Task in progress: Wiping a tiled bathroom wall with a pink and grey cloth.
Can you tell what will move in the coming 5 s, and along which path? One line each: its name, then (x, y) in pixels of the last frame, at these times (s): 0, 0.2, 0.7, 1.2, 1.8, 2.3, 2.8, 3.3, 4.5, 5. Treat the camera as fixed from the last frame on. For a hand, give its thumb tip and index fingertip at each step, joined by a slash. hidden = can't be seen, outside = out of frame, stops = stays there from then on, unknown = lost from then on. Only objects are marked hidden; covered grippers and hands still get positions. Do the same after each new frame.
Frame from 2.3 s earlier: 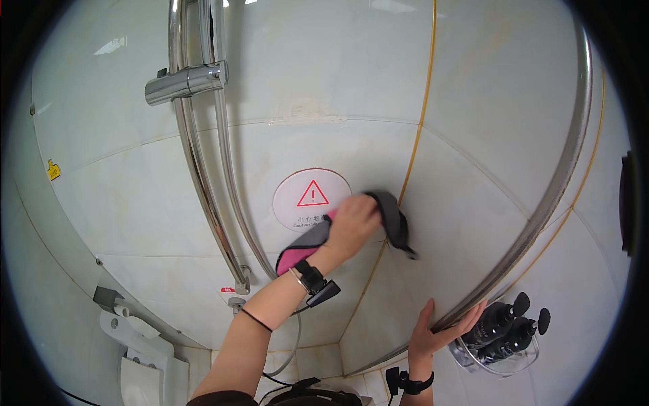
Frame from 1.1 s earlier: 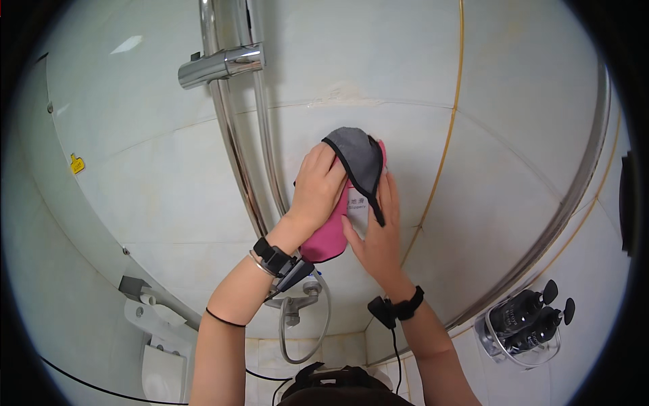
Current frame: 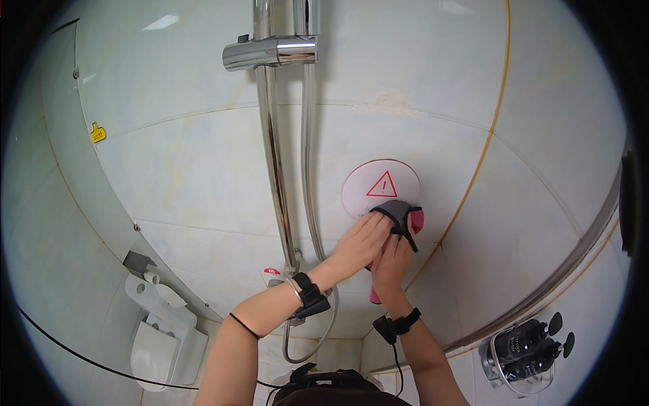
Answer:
pink and grey cloth: (396, 225) (391, 224) (354, 232) (349, 221) (435, 211) (367, 260) (352, 256) (338, 244) (379, 264) (370, 255)
left hand: (380, 240)/(389, 221) (364, 229)/(373, 208) (333, 241)/(337, 217) (328, 220)/(326, 197) (431, 206)/(443, 186) (356, 264)/(366, 244) (340, 263)/(342, 242) (330, 246)/(322, 223) (361, 273)/(378, 253) (345, 260)/(361, 241)
right hand: (381, 242)/(397, 224) (372, 223)/(384, 205) (341, 234)/(339, 206) (336, 215)/(333, 185) (419, 195)/(441, 181) (357, 263)/(376, 242) (349, 269)/(351, 247) (332, 256)/(330, 230) (377, 261)/(398, 241) (385, 245)/(402, 232)

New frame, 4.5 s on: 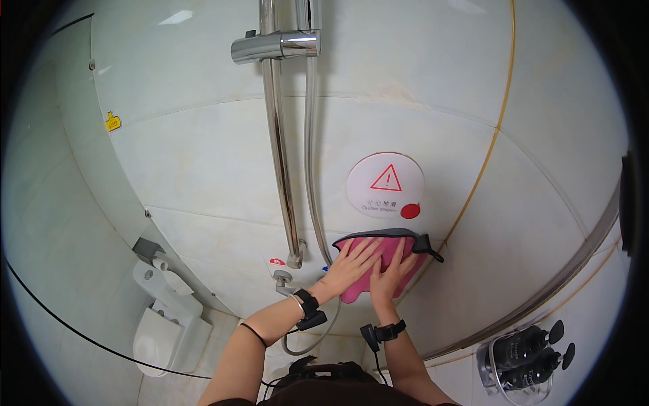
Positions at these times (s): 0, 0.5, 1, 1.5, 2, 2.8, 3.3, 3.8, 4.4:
pink and grey cloth: (383, 259) (374, 249) (366, 208) (368, 199) (366, 199) (360, 210) (278, 195) (299, 184) (307, 233)
left hand: (364, 267)/(383, 248) (349, 253)/(366, 234) (337, 184)/(347, 167) (348, 189)/(355, 159) (351, 191)/(358, 162) (343, 211)/(347, 184) (248, 170)/(256, 145) (286, 203)/(274, 178) (292, 240)/(290, 232)
right hand: (381, 256)/(403, 237) (390, 240)/(407, 228) (394, 201)/(413, 185) (366, 200)/(385, 174) (364, 196)/(374, 168) (351, 208)/(359, 183) (284, 181)/(296, 144) (292, 188)/(298, 150) (303, 243)/(304, 226)

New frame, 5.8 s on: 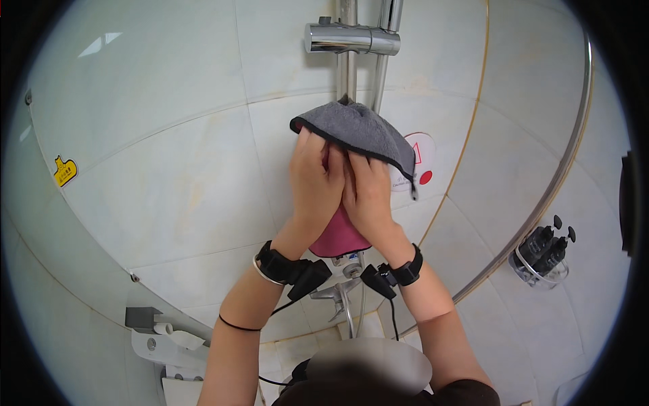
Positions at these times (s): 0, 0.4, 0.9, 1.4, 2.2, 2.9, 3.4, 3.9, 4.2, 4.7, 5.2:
pink and grey cloth: (350, 162) (341, 236) (340, 220) (347, 213) (339, 260) (341, 221) (338, 211) (344, 179) (337, 236) (340, 228) (344, 218)
left hand: (334, 155)/(333, 134) (339, 236)/(336, 221) (337, 212)/(335, 200) (333, 217)/(336, 204) (330, 264)/(329, 257) (332, 220)/(328, 209) (334, 211)/(332, 198) (337, 178)/(334, 167) (331, 238)/(330, 227) (330, 234)/(329, 224) (330, 215)/(330, 206)
right hand: (344, 173)/(342, 148) (339, 247)/(343, 227) (342, 227)/(347, 207) (339, 229)/(343, 207) (341, 270)/(344, 259) (347, 234)/(349, 214) (346, 217)/(347, 199) (353, 183)/(351, 165) (345, 244)/(342, 226) (344, 236)/(345, 220) (347, 215)/(349, 199)

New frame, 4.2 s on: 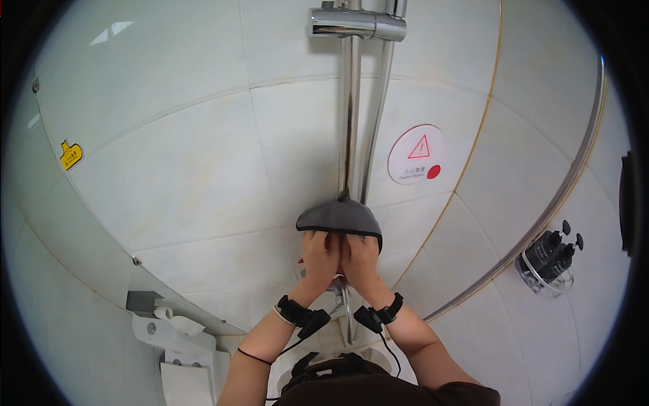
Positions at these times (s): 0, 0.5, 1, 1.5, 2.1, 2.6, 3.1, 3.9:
pink and grey cloth: (340, 225) (344, 218) (348, 207) (344, 201) (281, 198) (277, 214) (267, 146) (268, 207)
left hand: (334, 227)/(333, 216) (333, 223)/(333, 213) (334, 203)/(334, 194) (330, 196)/(333, 187) (269, 191)/(275, 178) (260, 212)/(261, 194) (240, 141)/(242, 116) (254, 210)/(253, 191)
right hand: (348, 234)/(345, 215) (347, 225)/(348, 209) (351, 205)/(353, 188) (352, 204)/(353, 182) (290, 206)/(285, 176) (288, 222)/(278, 196) (266, 157)/(250, 116) (270, 220)/(264, 193)

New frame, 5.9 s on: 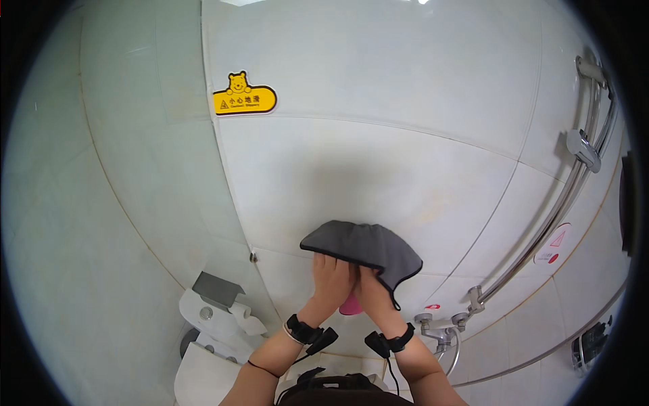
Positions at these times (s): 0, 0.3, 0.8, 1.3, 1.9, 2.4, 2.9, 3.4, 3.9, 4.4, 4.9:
pink and grey cloth: (360, 254) (346, 167) (300, 215) (320, 278) (382, 292) (408, 281) (441, 253) (422, 257) (431, 280) (364, 287) (355, 266)
left hand: (355, 253)/(349, 233) (333, 173)/(323, 148) (272, 214)/(256, 186) (316, 282)/(304, 260) (381, 303)/(382, 285) (399, 291)/(404, 275) (428, 266)/(437, 250) (420, 273)/(426, 253) (427, 291)/(436, 279) (355, 300)/(361, 282) (343, 276)/(335, 256)
right hand: (359, 263)/(361, 245) (348, 174)/(351, 149) (295, 224)/(290, 206) (324, 286)/(322, 271) (378, 301)/(387, 294) (406, 289)/(423, 276) (431, 262)/(452, 245) (422, 271)/(439, 255) (424, 290)/(445, 276) (353, 302)/(366, 282) (342, 282)/(352, 260)

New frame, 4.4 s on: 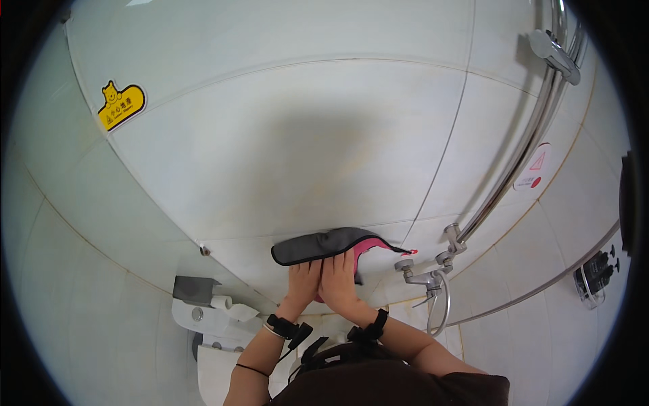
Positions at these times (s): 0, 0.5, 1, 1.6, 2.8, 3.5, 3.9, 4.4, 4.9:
pink and grey cloth: (327, 250) (307, 232) (256, 225) (246, 230) (330, 255) (361, 212) (352, 225) (332, 242) (398, 214)
left hand: (322, 265)/(322, 246) (300, 245)/(283, 226) (259, 242)/(243, 223) (253, 241)/(230, 226) (313, 252)/(313, 247) (328, 190)/(331, 182) (330, 249)/(328, 224) (324, 263)/(314, 240) (398, 239)/(404, 209)
right hand: (320, 269)/(326, 245) (298, 253)/(300, 227) (262, 251)/(256, 222) (258, 250)/(245, 223) (361, 256)/(360, 243) (410, 193)/(416, 181) (348, 234)/(357, 205) (336, 260)/(343, 232) (398, 222)/(427, 201)

